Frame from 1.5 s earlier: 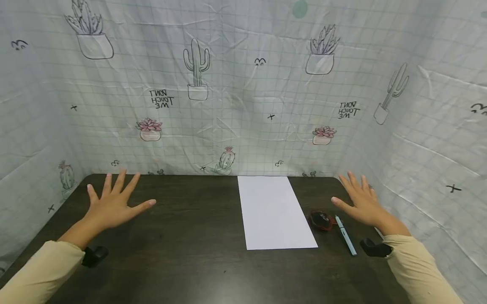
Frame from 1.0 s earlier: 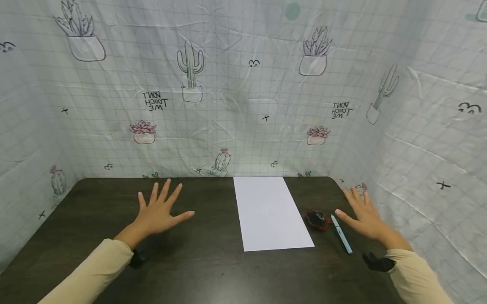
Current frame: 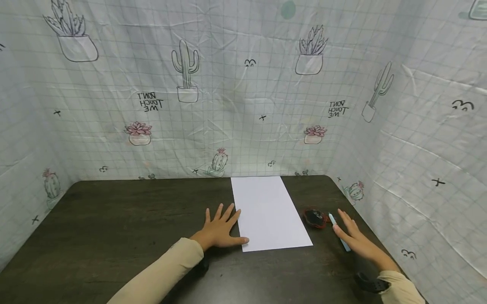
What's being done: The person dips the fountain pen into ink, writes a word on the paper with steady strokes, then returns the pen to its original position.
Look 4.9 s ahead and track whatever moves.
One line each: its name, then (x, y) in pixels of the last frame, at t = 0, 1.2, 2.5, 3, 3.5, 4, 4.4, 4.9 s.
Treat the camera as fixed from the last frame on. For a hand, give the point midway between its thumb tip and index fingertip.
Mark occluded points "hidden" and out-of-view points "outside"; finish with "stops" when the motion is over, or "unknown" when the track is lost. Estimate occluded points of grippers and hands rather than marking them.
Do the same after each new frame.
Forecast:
light blue fountain pen: (339, 231) (339, 232) (333, 224) (333, 222) (342, 216) (348, 216) (346, 214) (339, 213)
right hand: (344, 216) (342, 222) (336, 214) (336, 209) (341, 209) (341, 210) (337, 210) (330, 213)

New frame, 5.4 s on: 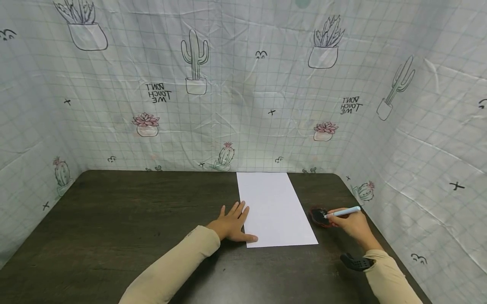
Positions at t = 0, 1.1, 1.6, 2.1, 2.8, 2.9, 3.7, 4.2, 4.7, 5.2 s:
light blue fountain pen: (342, 213) (343, 211) (343, 215) (336, 211) (342, 213) (343, 211) (295, 191) (281, 191) (276, 190) (275, 190)
right hand: (334, 213) (335, 212) (336, 216) (329, 212) (333, 212) (333, 209) (289, 192) (278, 191) stops

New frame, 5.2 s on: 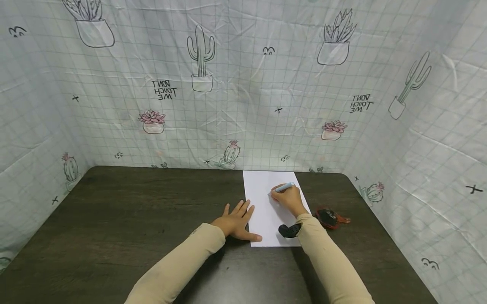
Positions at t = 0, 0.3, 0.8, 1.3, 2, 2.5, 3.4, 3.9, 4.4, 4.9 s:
light blue fountain pen: (281, 189) (281, 189) (286, 189) (291, 189) (298, 190) (294, 187) (288, 185) (288, 185) (289, 188) (290, 191)
right hand: (280, 191) (280, 191) (286, 192) (291, 192) (296, 193) (292, 188) (287, 186) (287, 187) (288, 190) (289, 193)

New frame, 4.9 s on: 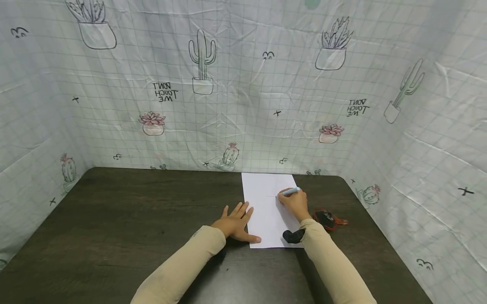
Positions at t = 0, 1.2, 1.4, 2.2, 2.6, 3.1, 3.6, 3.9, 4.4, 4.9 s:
light blue fountain pen: (288, 193) (289, 202) (288, 203) (294, 193) (292, 193) (290, 193) (291, 195) (293, 198) (297, 201) (298, 202)
right hand: (287, 195) (287, 203) (286, 204) (290, 193) (289, 195) (288, 195) (289, 198) (291, 200) (295, 203) (296, 204)

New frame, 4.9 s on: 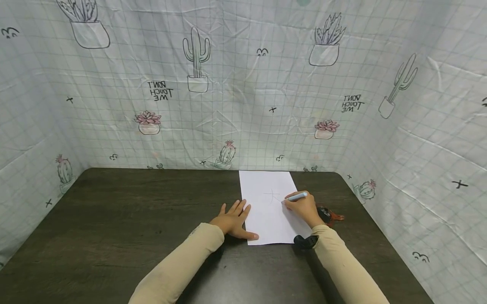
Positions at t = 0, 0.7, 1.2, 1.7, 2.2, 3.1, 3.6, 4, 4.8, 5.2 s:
light blue fountain pen: (295, 198) (298, 199) (299, 199) (301, 193) (304, 186) (341, 199) (356, 215) (356, 218) (346, 220) (349, 223)
right hand: (293, 200) (296, 201) (297, 201) (296, 192) (296, 184) (332, 195) (349, 207) (353, 207) (354, 204) (352, 211)

